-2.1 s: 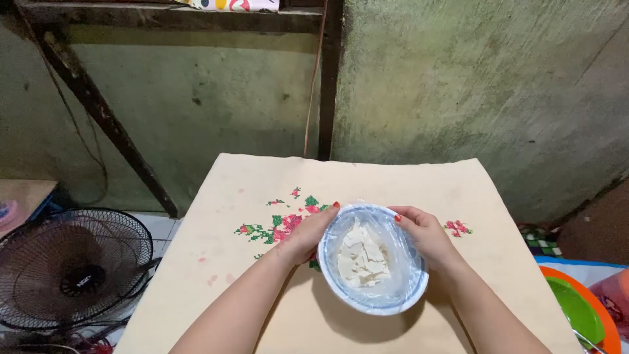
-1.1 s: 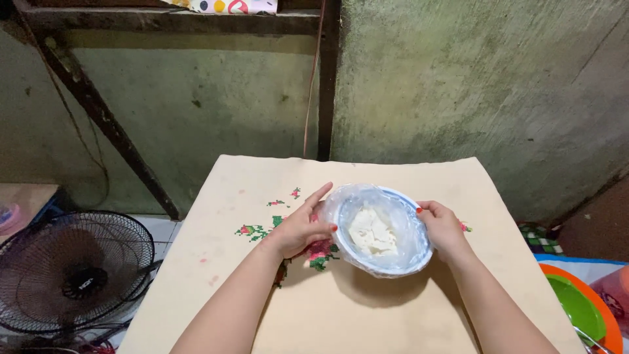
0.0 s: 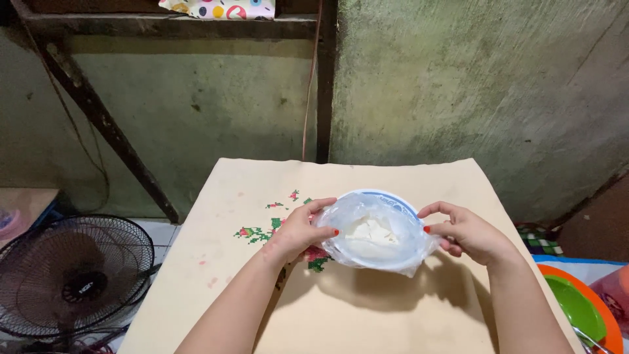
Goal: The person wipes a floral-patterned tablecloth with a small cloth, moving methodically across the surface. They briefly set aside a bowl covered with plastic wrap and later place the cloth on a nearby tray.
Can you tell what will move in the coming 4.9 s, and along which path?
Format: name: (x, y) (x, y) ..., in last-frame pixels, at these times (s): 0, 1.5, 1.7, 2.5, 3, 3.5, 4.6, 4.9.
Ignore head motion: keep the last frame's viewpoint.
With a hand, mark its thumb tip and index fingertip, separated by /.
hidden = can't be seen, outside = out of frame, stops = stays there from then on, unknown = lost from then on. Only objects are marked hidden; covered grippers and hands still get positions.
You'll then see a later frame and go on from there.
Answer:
left hand: (341, 239)/(337, 204) (366, 267)/(344, 189) (372, 277)/(357, 195) (367, 255)/(360, 243) (362, 237)/(360, 228) (360, 235)/(327, 183) (354, 221)/(336, 202) (357, 225)/(339, 206)
right hand: (427, 231)/(419, 216) (384, 230)/(397, 187) (369, 250)/(375, 197) (376, 245)/(366, 225) (373, 229)/(378, 208) (375, 225)/(396, 196) (392, 223)/(405, 195) (399, 230)/(411, 203)

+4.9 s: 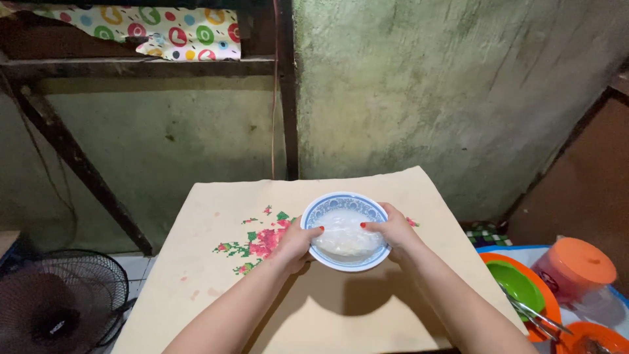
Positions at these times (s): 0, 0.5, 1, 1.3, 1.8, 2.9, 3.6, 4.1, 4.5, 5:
blue and white patterned bowl: (346, 231) (433, 265) outside outside outside outside outside stops
clear plastic wrap with white food: (345, 235) (432, 268) outside outside outside outside outside outside hidden hidden
blue and white plaid cloth: hidden hidden outside outside outside outside outside (504, 308) (377, 224) (348, 261)
left hand: (324, 226)/(309, 213) (408, 255)/(391, 233) outside/(551, 319) outside/(548, 353) outside outside outside (499, 293)/(480, 281) (311, 236)/(310, 219) (304, 252)/(299, 236)
right hand: (360, 228)/(369, 205) (450, 260)/(464, 223) outside outside outside outside outside (516, 296)/(512, 283) (380, 260)/(374, 251) (308, 269)/(320, 245)

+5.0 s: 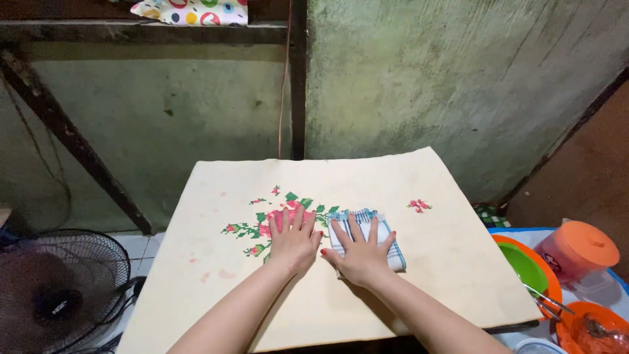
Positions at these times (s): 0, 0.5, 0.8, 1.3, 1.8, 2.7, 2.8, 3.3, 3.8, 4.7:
blue and white plaid cloth: (366, 241) (450, 220) (484, 200) (335, 193) (443, 173) (357, 169) (385, 166) (408, 156) (372, 177) (344, 206)
left hand: (319, 231)/(313, 215) (322, 229)/(315, 215) (317, 222)/(307, 205) (306, 200)/(300, 187) (305, 197)/(300, 186) (300, 182)/(293, 173) (300, 182)/(293, 173) (299, 183)/(293, 173) (300, 183)/(294, 172) (316, 196)/(312, 182)
right hand: (325, 248)/(334, 224) (423, 216)/(425, 198) (473, 198)/(466, 186) (316, 201)/(315, 189) (430, 174)/(434, 165) (346, 192)/(345, 174) (372, 185)/(374, 170) (409, 164)/(409, 168) (370, 180)/(372, 179) (344, 228)/(337, 204)

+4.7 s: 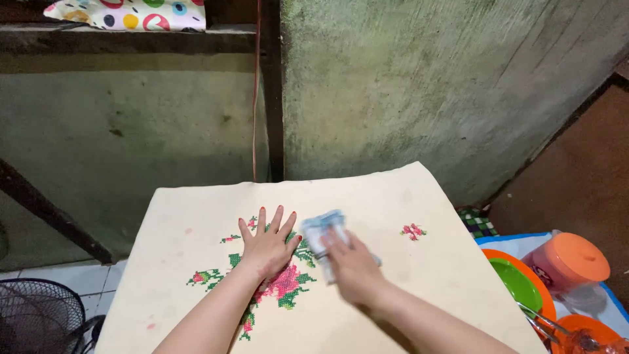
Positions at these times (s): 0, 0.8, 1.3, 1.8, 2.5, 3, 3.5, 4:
blue and white plaid cloth: (332, 242) (333, 256) (483, 236) (336, 279) (438, 259) (369, 293) (513, 297) (396, 311)
left hand: (299, 234)/(294, 213) (319, 267)/(304, 231) (323, 266)/(307, 229) (318, 295)/(316, 234) (322, 298)/(313, 246) (322, 297)/(314, 253) stops
right hand: (333, 266)/(324, 239) (322, 278)/(318, 259) (479, 252)/(473, 235) (331, 311)/(325, 275) (434, 274)/(429, 263) (366, 317)/(364, 286) (501, 308)/(501, 300) (399, 346)/(397, 311)

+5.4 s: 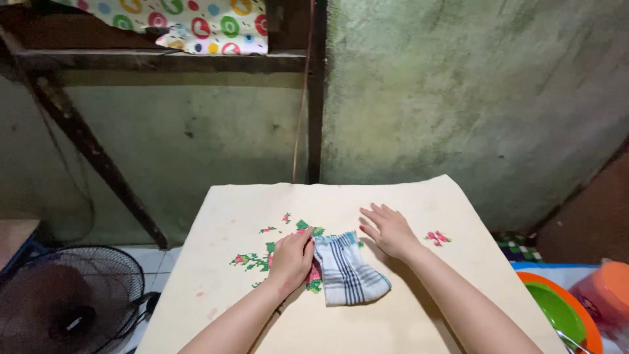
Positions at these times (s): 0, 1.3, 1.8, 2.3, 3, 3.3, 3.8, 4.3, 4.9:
blue and white plaid cloth: (347, 269) (225, 225) (347, 220) (215, 204) (294, 200) (192, 212) (354, 239) (203, 227) (346, 253)
left hand: (311, 242)/(314, 229) (241, 233)/(240, 207) (356, 223)/(354, 203) (228, 206)/(225, 193) (294, 220)/(299, 200) (207, 221)/(206, 196) (350, 258)/(357, 244) (214, 247)/(212, 222) (350, 277)/(353, 254)
right hand: (361, 226)/(360, 211) (360, 238)/(359, 220) (372, 227)/(376, 214) (372, 228)/(374, 214) (373, 229)/(374, 214) (374, 230)/(374, 213) (379, 235)/(374, 213) (368, 229)/(367, 217) (366, 246)/(357, 223)

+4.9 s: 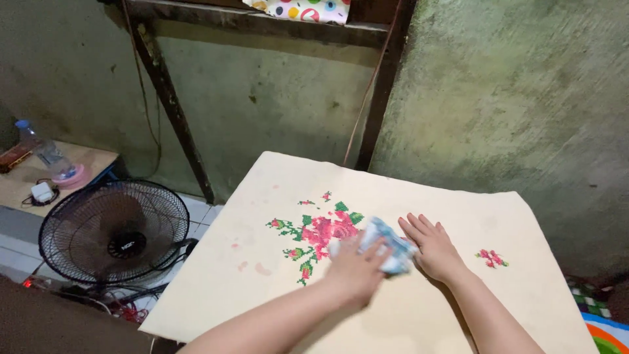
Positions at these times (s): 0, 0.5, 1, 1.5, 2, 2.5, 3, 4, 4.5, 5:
blue and white plaid cloth: (382, 248) (234, 211) (369, 278) (236, 238) (312, 281) (228, 259) (278, 276) (254, 229) (367, 232) (261, 206)
left hand: (382, 272)/(390, 251) (241, 225)/(249, 209) (360, 304)/(366, 281) (242, 256)/(242, 239) (308, 308)/(311, 281) (232, 284)/(229, 262) (264, 302)/(263, 275) (243, 249)/(249, 234) (354, 251)/(361, 234) (250, 225)/(255, 210)
right hand: (405, 247)/(400, 221) (402, 239)/(399, 220) (405, 240)/(402, 221) (376, 259)/(374, 237) (381, 260)/(375, 235) (381, 262)/(376, 237) (383, 262)/(376, 237) (364, 286)/(351, 259) (386, 255)/(384, 234) (383, 255)/(383, 234)

